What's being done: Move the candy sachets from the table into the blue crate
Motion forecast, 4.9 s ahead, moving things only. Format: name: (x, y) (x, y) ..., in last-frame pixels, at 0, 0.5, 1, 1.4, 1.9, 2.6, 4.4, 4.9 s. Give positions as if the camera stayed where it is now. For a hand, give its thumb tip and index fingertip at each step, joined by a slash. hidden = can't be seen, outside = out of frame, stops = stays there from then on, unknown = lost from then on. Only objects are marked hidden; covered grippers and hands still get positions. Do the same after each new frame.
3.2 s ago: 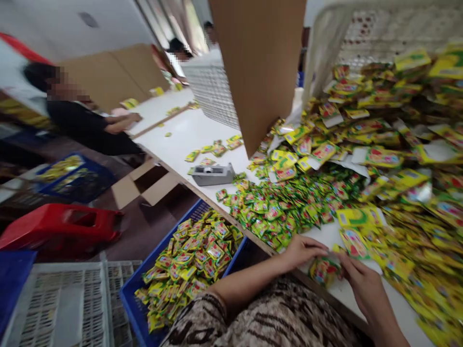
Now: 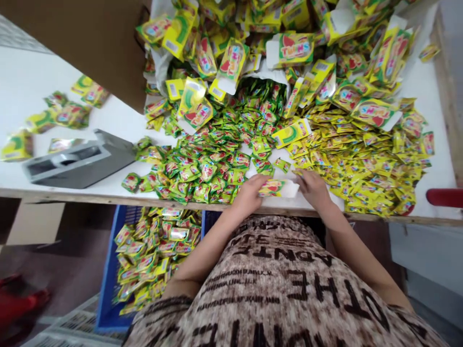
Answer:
yellow-green candy box: (275, 188) (256, 184) (273, 183) (276, 183) (277, 186) (276, 192) (182, 216) hidden
small bunch of candy sachets: hidden (281, 165) (301, 164) (301, 166) (293, 178) hidden hidden hidden
small bunch of candy sachets: hidden hidden hidden hidden hidden hidden (298, 190) (268, 180)
left hand: (265, 192)/(273, 179) (263, 195)/(257, 185) (276, 192)/(268, 176) (279, 192)/(272, 174) (281, 191)/(274, 178) (282, 192)/(279, 188) (181, 201)/(178, 198) (162, 237)/(145, 251)
right hand: (298, 180)/(294, 175) (285, 165)/(276, 166) (296, 166)/(301, 160) (296, 170)/(299, 166) (287, 181)/(290, 182) (286, 183)/(283, 182) (294, 194)/(293, 186) (268, 182)/(266, 181)

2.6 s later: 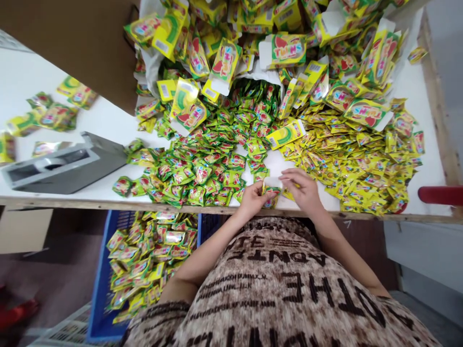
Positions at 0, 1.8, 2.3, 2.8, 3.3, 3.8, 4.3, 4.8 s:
yellow-green candy box: (271, 194) (175, 222) hidden hidden hidden hidden hidden hidden
yellow-green candy box: (286, 134) (286, 134) (286, 134) (286, 134) (286, 134) (286, 134) (293, 129) (278, 177)
small bunch of candy sachets: hidden (292, 191) (263, 181) (242, 196) (276, 186) (255, 199) (270, 193) (292, 163)
left hand: (277, 194)/(273, 189) (173, 206)/(170, 203) (154, 243)/(138, 258) unknown
right hand: (281, 184)/(277, 183) (289, 195)/(288, 186) (262, 183)/(261, 182) (245, 198)/(237, 192) (274, 190)/(269, 184) (260, 197)/(255, 195) (273, 195)/(272, 189) (290, 165)/(289, 159)

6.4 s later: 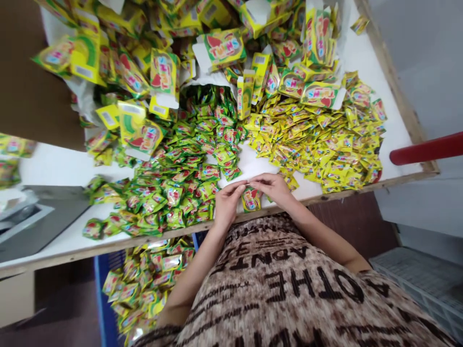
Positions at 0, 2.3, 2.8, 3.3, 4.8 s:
yellow-green candy box: (147, 139) (147, 139) (149, 137) hidden (257, 199)
small bunch of candy sachets: hidden (272, 195) hidden hidden (258, 183)
left hand: (246, 186)/(246, 182) (45, 260)/(36, 256) (156, 150)/(145, 135) (244, 178)/(249, 161) (260, 197)/(261, 194)
right hand: (251, 185)/(249, 183) (275, 193)/(269, 192) unknown

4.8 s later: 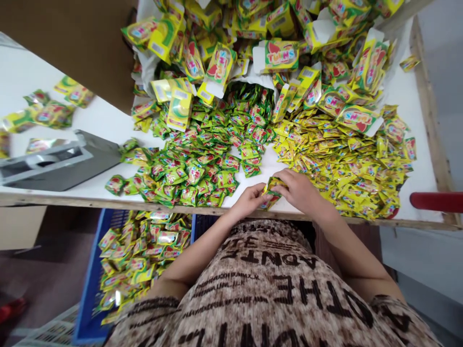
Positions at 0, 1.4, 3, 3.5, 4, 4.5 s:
yellow-green candy box: (269, 199) (265, 196) (270, 197) (118, 230) hidden hidden
small bunch of candy sachets: hidden hidden (300, 182) (251, 171) (264, 186) (268, 185)
left hand: (274, 197)/(274, 195) (265, 190)/(268, 185) (273, 199)/(276, 189) (120, 224)/(116, 218) unknown
right hand: (274, 187)/(271, 182) (275, 193)/(274, 190) (292, 186)/(293, 178) (251, 175)/(248, 171) (262, 185)/(268, 179) (262, 189)/(268, 180)

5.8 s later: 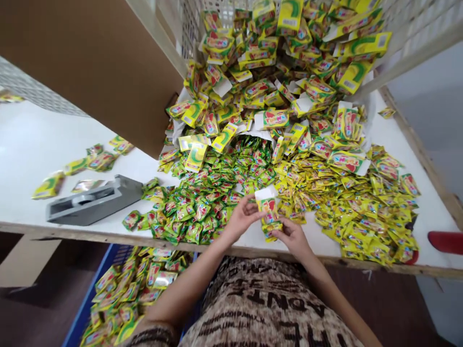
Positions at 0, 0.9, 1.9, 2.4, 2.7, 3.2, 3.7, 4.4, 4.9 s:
yellow-green candy box: (268, 207) (271, 239) (270, 241) (270, 239) (269, 240) (270, 240) (270, 241) (232, 244) hidden
small bunch of candy sachets: hidden hidden hidden hidden hidden hidden hidden (284, 212) (255, 195)
left hand: (264, 215)/(260, 198) (273, 242)/(271, 233) (269, 240)/(271, 230) (269, 228)/(270, 223) (272, 231)/(269, 229) (272, 230)/(273, 227) (271, 231)/(274, 228) (235, 238)/(235, 226) unknown
right hand: (272, 236)/(269, 229) (280, 230)/(273, 229) (273, 239)/(276, 234) (274, 229)/(273, 226) (272, 231)/(273, 229) (270, 228)/(275, 228) (272, 228)/(275, 229) (284, 218)/(284, 208) (245, 191)/(256, 185)

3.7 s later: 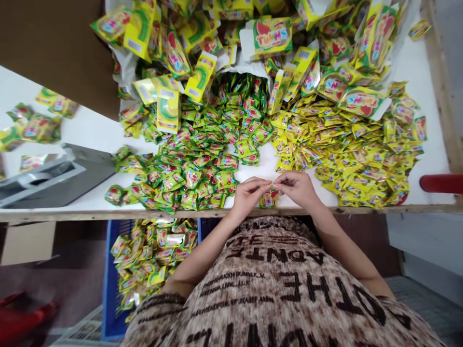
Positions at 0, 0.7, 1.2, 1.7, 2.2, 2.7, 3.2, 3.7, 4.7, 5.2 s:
yellow-green candy box: (269, 197) (228, 204) hidden hidden hidden hidden hidden hidden hidden hidden
yellow-green candy box: (168, 110) (168, 110) (168, 110) (168, 110) (162, 105) (247, 191) (267, 192) (266, 200) (265, 197) (268, 196)
small bunch of candy sachets: hidden (282, 167) (250, 151) (254, 168) (268, 204) (286, 175) (271, 178) (267, 190) hidden hidden
left hand: (271, 187)/(273, 184) (232, 199)/(231, 186) unknown
right hand: (272, 184)/(275, 185) (283, 173)/(283, 163) (237, 148)/(249, 139) (259, 171)/(258, 170) (275, 206)/(266, 209) (281, 177)/(283, 172) (272, 183)/(268, 180) (270, 192)/(265, 194) (270, 187)/(263, 185) (279, 187)/(275, 186)

